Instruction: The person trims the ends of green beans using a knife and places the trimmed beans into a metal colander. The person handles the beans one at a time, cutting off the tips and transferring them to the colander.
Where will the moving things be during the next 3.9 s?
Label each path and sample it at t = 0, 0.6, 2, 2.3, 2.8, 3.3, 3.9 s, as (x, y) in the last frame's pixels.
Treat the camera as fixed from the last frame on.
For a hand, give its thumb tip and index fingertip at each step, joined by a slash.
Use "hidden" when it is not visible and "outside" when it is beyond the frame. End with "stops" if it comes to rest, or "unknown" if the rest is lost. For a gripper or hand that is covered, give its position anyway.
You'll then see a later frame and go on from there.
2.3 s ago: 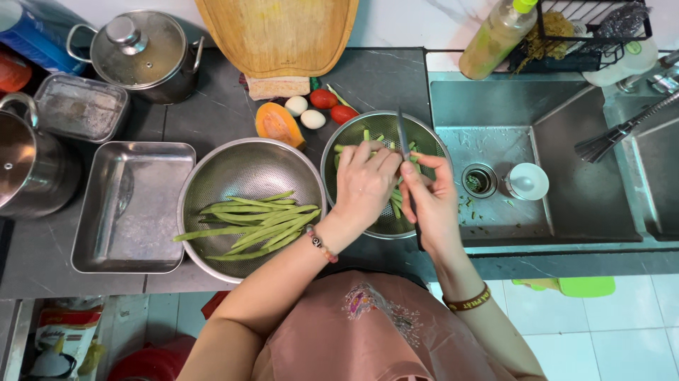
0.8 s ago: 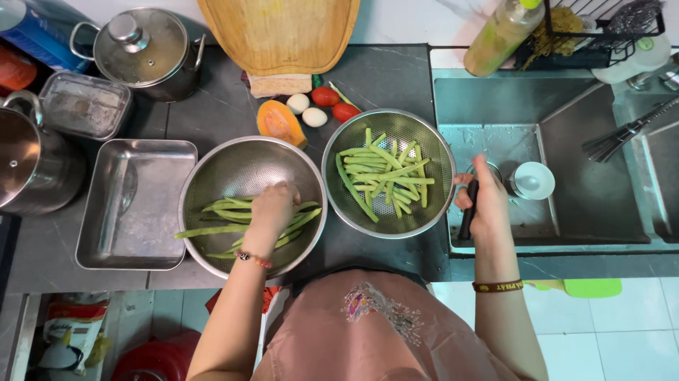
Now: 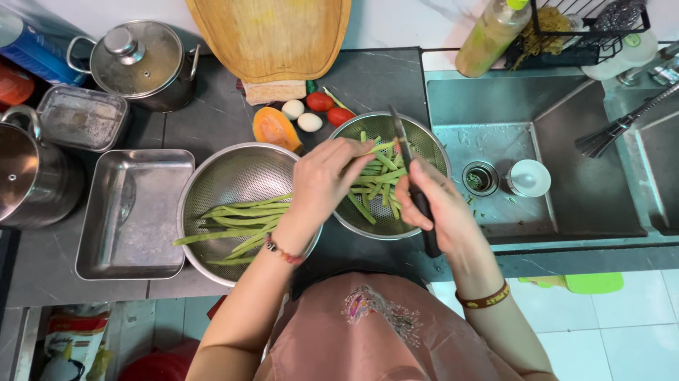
black-handled knife: (414, 182) (427, 183) (420, 180) (424, 183) (428, 180) (439, 171) (475, 189)
green bean: (373, 149) (394, 152) (390, 153) (365, 160) (370, 167) (388, 150) (380, 138)
left hand: (372, 156)/(372, 152) (396, 151)/(393, 149) (398, 154)/(384, 116) (408, 151)/(406, 148) (409, 147)/(405, 146) (413, 153)/(418, 140) (333, 157)/(322, 134)
right hand: (418, 164)/(393, 152) (442, 154)/(404, 170) (425, 160)/(416, 142) (424, 163)/(419, 142) (433, 158)/(419, 149) (455, 146)/(432, 158) (486, 166)/(473, 172)

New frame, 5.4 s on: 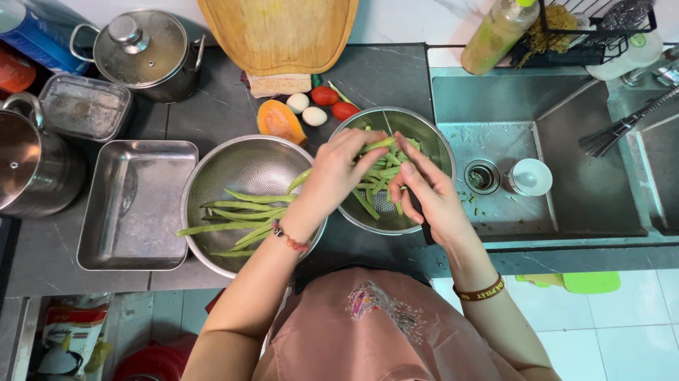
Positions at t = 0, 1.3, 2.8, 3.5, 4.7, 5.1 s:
black-handled knife: (414, 190) (431, 173) (470, 177) (433, 179) (486, 190) (482, 185)
green bean: (339, 159) (381, 148) (405, 132) (391, 142) (386, 140) (386, 140)
left hand: (384, 151)/(386, 138) (410, 155)/(413, 149) (366, 130)/(366, 122) (415, 160)/(414, 129) (369, 152)/(346, 126) (296, 210)/(288, 205)
right hand: (408, 165)/(398, 137) (448, 146)/(419, 156) (481, 151)/(445, 152) (442, 157)/(420, 141) (497, 163)/(489, 167) (490, 160)/(484, 166)

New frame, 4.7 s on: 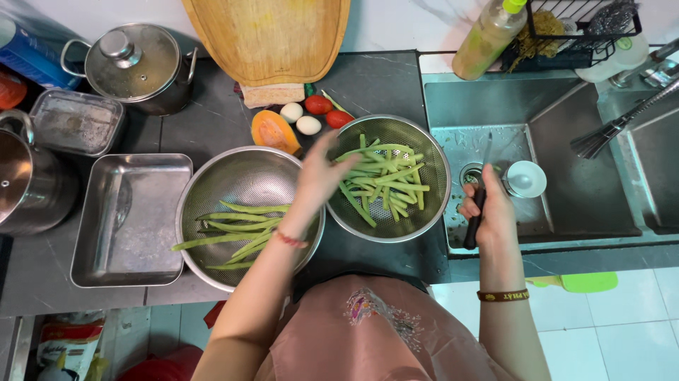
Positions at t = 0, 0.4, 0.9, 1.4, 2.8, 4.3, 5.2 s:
black-handled knife: (480, 193) (476, 187) (435, 195) (403, 192) (463, 194) (448, 181) (418, 184)
green bean: (257, 208) (249, 213) (311, 179) (358, 187) (388, 137) (396, 153) (380, 157)
left hand: (362, 158)/(338, 133) (291, 218)/(283, 213) (319, 158)/(323, 159) (378, 153)/(383, 159) (359, 139)/(355, 129) (407, 158)/(403, 149) (398, 155)/(402, 150)
right hand: (489, 166)/(481, 170) (482, 162)/(476, 168) (438, 163)/(427, 161) (403, 178)/(394, 154) (468, 167)/(452, 177) (459, 156)/(437, 146) (416, 168)/(412, 145)

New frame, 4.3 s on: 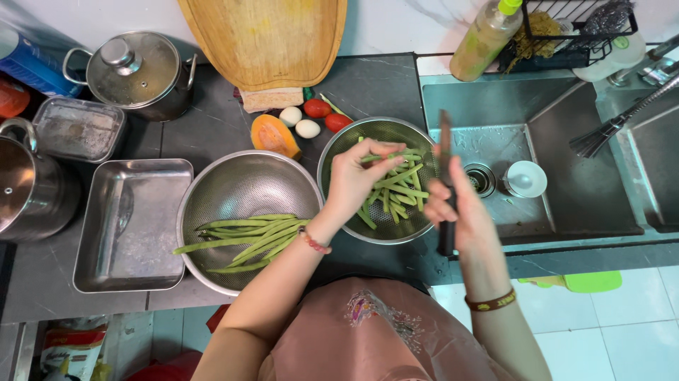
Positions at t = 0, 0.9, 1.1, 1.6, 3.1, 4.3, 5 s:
black-handled knife: (446, 183) (416, 187) (415, 190) (436, 187) (457, 186) (423, 179) (480, 192)
green bean: (390, 157) (375, 160) (374, 161) (385, 153) hidden hidden hidden
green bean: hidden hidden hidden hidden (308, 184) (359, 150) (378, 134)
left hand: (404, 161)/(400, 152) (395, 158)/(399, 153) (393, 157)/(396, 153) (382, 151)/(380, 138) (320, 179)/(311, 168) (396, 159)/(397, 154) (356, 144)/(352, 129)
right hand: (455, 158)/(434, 148) (413, 171)/(408, 148) (410, 173)/(407, 149) (444, 158)/(423, 163) (465, 158)/(450, 158) (435, 157)/(412, 155) (494, 170)/(479, 174)

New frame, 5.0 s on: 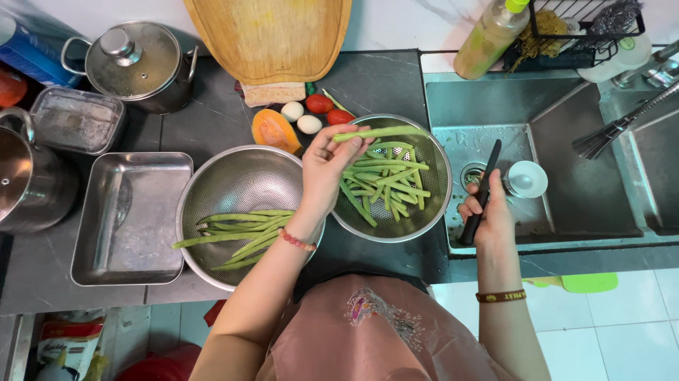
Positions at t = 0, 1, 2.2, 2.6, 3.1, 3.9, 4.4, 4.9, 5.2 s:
black-handled knife: (483, 192) (442, 182) (466, 180) (476, 191) (462, 185) (408, 192) (422, 186) (474, 185) (450, 187)
green bean: (382, 131) (396, 159) (404, 131) hidden hidden hidden hidden hidden hidden
green bean: hidden hidden hidden hidden (275, 219) (367, 157) (364, 144) (393, 143) (393, 141)
left hand: (360, 141)/(356, 126) (383, 156)/(381, 129) (394, 147)/(389, 133) (350, 167)/(335, 141) (296, 227)/(297, 217) (385, 154)/(381, 153) (403, 153)/(400, 160) (365, 133)/(356, 121) (359, 132)/(351, 122)
right hand: (497, 170)/(481, 173) (454, 160)/(424, 149) (479, 156)/(456, 147) (487, 165)/(469, 178) (473, 157)/(451, 167) (410, 175)/(398, 150) (432, 162)/(407, 157) (488, 157)/(468, 162) (458, 159)/(431, 163)

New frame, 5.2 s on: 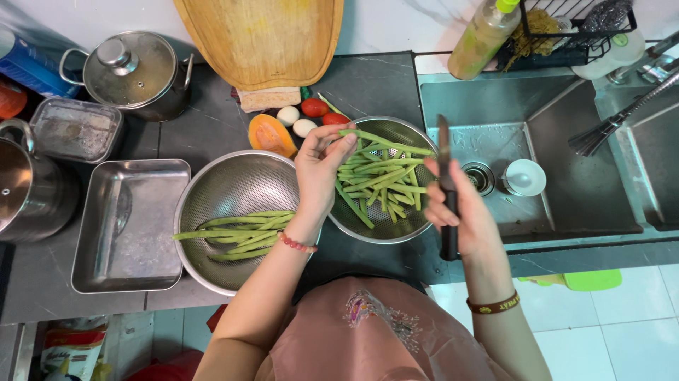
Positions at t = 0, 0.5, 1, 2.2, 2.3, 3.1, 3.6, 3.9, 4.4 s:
black-handled knife: (447, 187) (414, 188) (413, 188) (462, 187) (461, 186) (419, 190) (386, 188) (399, 188) (419, 181)
green bean: (388, 143) (384, 166) (376, 156) (382, 164) (382, 164) (382, 164) hidden hidden hidden
green bean: hidden hidden hidden hidden hidden (260, 218) (339, 158) (343, 160) (378, 150)
left hand: (354, 135)/(346, 125) (402, 176)/(398, 138) (390, 156)/(387, 156) (356, 164)/(354, 147) (345, 165)/(343, 148) (279, 216)/(276, 211) (349, 159)/(352, 152) (366, 161)/(372, 155) (384, 154)/(391, 143)
right hand: (454, 160)/(427, 164) (417, 168)/(402, 151) (414, 166)/(403, 147) (476, 159)/(460, 174) (475, 158)/(458, 173) (425, 161)/(407, 169) (385, 171)/(371, 155) (399, 167)/(386, 149) (429, 158)/(404, 150)

